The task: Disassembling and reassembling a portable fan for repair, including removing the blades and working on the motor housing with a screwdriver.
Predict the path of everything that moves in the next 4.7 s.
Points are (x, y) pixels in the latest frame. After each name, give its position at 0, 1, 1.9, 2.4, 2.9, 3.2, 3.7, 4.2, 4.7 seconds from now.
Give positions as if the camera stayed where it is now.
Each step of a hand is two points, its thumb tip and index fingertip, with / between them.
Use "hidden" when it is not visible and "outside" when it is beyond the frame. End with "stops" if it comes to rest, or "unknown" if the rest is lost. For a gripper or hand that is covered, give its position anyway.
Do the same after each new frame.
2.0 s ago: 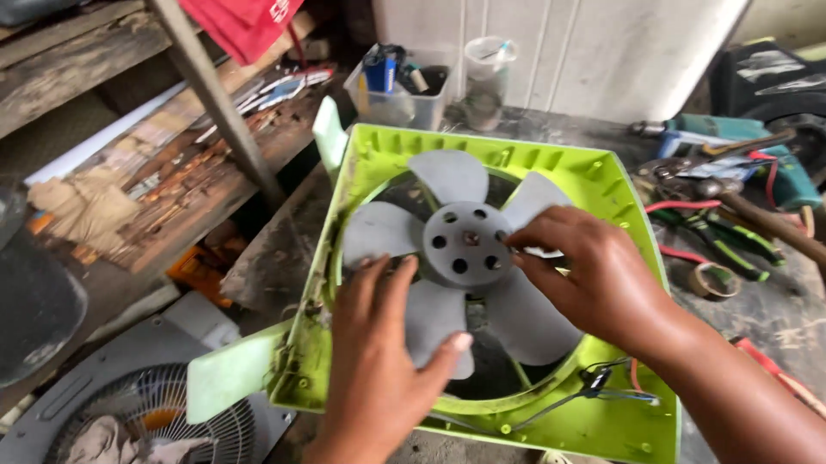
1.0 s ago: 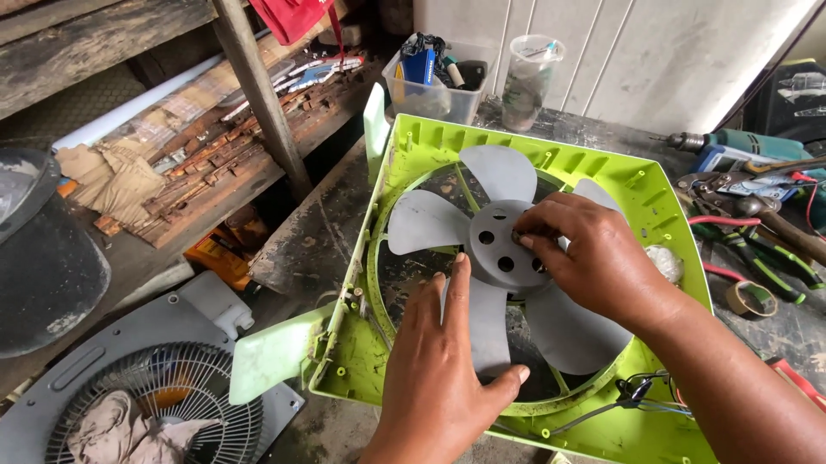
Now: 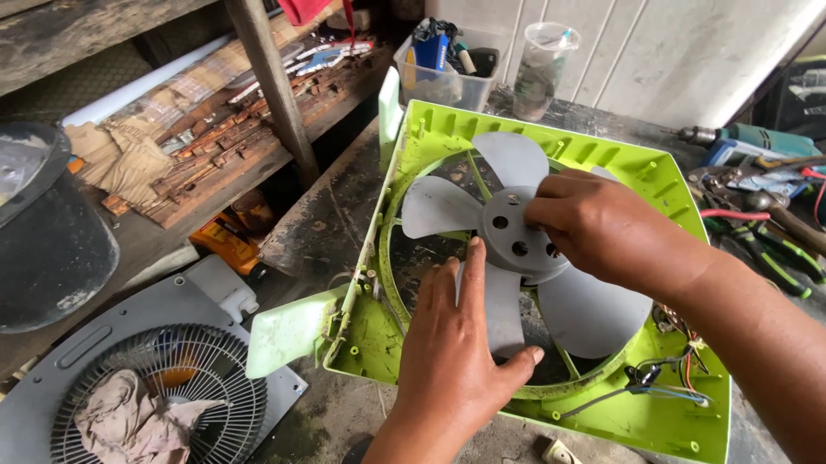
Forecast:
right hand: (541, 225)/(539, 231) (550, 229)/(540, 225) (524, 216)/(559, 222) (517, 216)/(560, 233) (531, 199)/(563, 227) (558, 213)/(550, 215) (568, 215)/(547, 220) (537, 230)/(542, 218) (544, 238)/(537, 214)

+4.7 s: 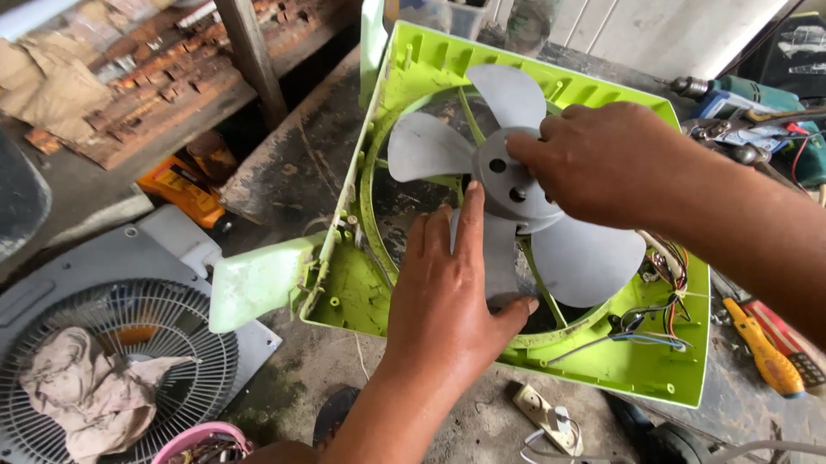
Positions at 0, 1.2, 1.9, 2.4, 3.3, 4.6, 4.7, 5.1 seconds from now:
grey five-blade fan propeller: (524, 175) (526, 172) (527, 172) (529, 177) (527, 189) (538, 180) (540, 183) (533, 186)
small metal nut: hidden (523, 167) (523, 167) (523, 167) (534, 168) (538, 172) stops
black and green pliers: (762, 203) (762, 203) (782, 179) (758, 102) (581, 102) (589, 152) (592, 160) (742, 132)
left hand: (535, 304)/(472, 184) (522, 281)/(456, 176) (548, 220)/(497, 144) (551, 237)/(504, 96) (543, 237)/(504, 102) (549, 240)/(509, 98) (550, 241)/(510, 100) (546, 243)/(514, 117)
right hand: (542, 179)/(534, 154) (759, 225)/(772, 206) (787, 200)/(800, 217) outside/(813, 90) (754, 70)/(607, 79) (632, 136)/(623, 121) (618, 141)/(618, 127) (801, 164)/(743, 140)

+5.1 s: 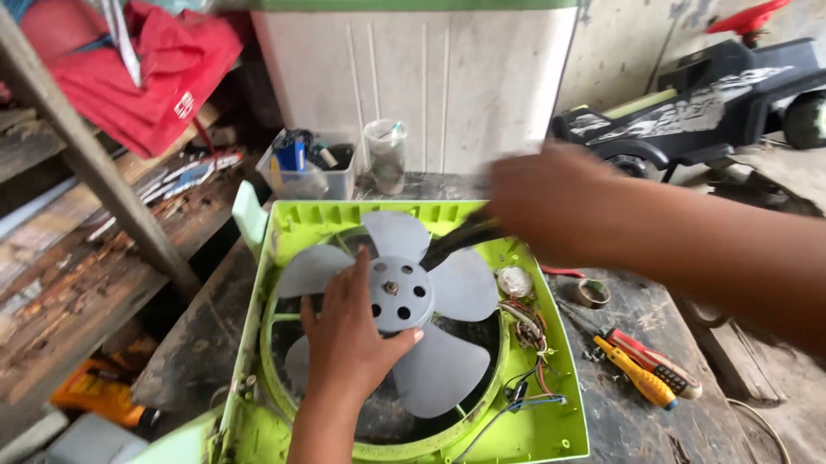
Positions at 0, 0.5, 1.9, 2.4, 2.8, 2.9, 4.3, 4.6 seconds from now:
grey five-blade fan propeller: (394, 293) (395, 291) (382, 292) (379, 304) hidden hidden (382, 287) (383, 286)
black and green pliers: (467, 235) (603, 265) (569, 272) stops
left hand: (420, 333)/(361, 248) (422, 328)/(357, 246) (408, 325)/(358, 269) (403, 333)/(357, 277) unknown
right hand: (535, 233)/(504, 225) (609, 291)/(622, 269) outside outside outside outside outside outside

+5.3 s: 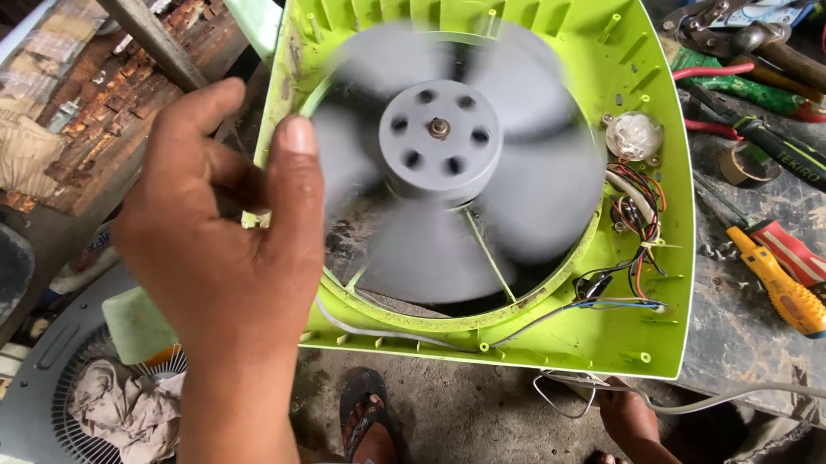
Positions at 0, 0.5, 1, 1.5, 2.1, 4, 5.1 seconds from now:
grey five-blade fan propeller: (440, 135) (440, 135) (440, 135) (440, 135) (440, 135) (440, 135) (415, 149)
left hand: (299, 121)/(252, 94) (190, 168)/(158, 143) (188, 173)/(150, 146) (198, 175)/(157, 147) (214, 177)/(173, 145) (319, 224)/(277, 121) (381, 179)/(351, 129)
right hand: (604, 389)/(599, 391) (601, 387)/(603, 396) (602, 387)/(607, 409) (599, 387)/(610, 403) (602, 385)/(609, 387) unknown

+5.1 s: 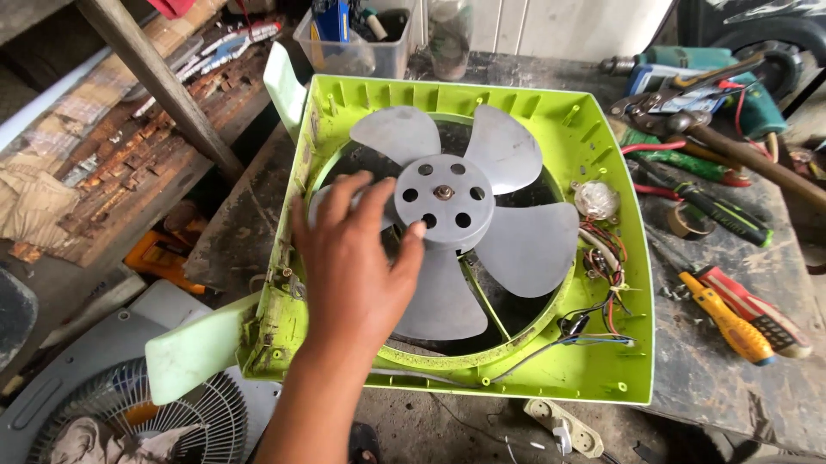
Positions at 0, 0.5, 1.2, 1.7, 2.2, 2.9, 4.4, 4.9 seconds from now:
lime green fan housing: (454, 235) (454, 235) (454, 235) (479, 236) (481, 233) (470, 238) (458, 238) (467, 225)
grey five-blade fan propeller: (444, 198) (460, 195) (475, 192) (485, 190) (477, 178) (476, 182) (442, 185) (436, 206)
small metal nut: (444, 192) hidden hidden (467, 183) (461, 174) (459, 176) (441, 177) (435, 194)
left hand: (417, 222)/(393, 183) (457, 191)/(451, 181) (453, 176)/(451, 179) (479, 193)/(468, 169) (502, 213)/(462, 149) (505, 204)/(445, 163) (198, 279)/(172, 260) (248, 324)/(243, 304)

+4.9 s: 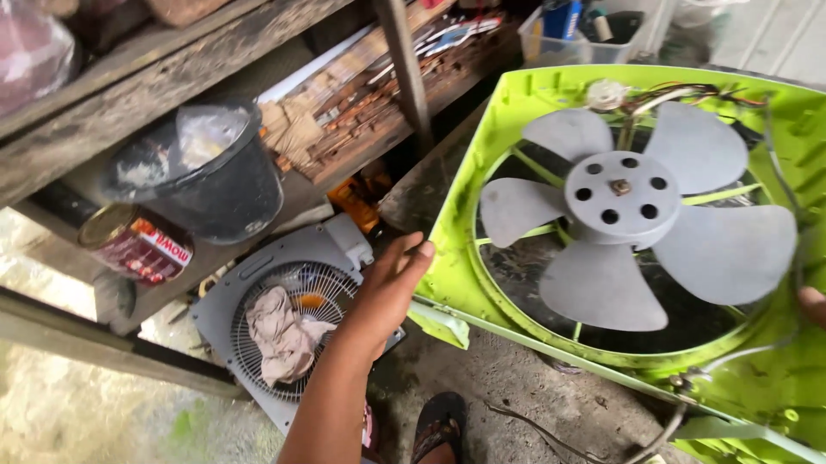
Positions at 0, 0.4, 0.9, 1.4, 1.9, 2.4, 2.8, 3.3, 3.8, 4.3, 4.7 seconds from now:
lime green fan housing: (632, 238) (626, 246) (614, 227) (606, 230) (633, 228) (616, 229) (607, 232) (611, 235) (597, 237) (605, 242) (622, 250)
grey five-blade fan propeller: (622, 195) (598, 186) (606, 184) (620, 184) (650, 177) (593, 189) (601, 188) (595, 190) (612, 180) (618, 184) (678, 192)
small metal nut: (621, 187) (595, 178) (608, 174) (620, 175) (651, 165) (590, 182) (600, 180) (594, 181) (613, 171) (620, 173) (680, 178)
left hand: (432, 242)/(421, 234) (413, 241)/(419, 245) (449, 242)/(436, 249) (459, 238)/(439, 244) (373, 197)/(367, 184) (742, 398)/(745, 371) (729, 388)/(719, 367) (776, 384)/(771, 358) (798, 357)/(804, 333) outside outside

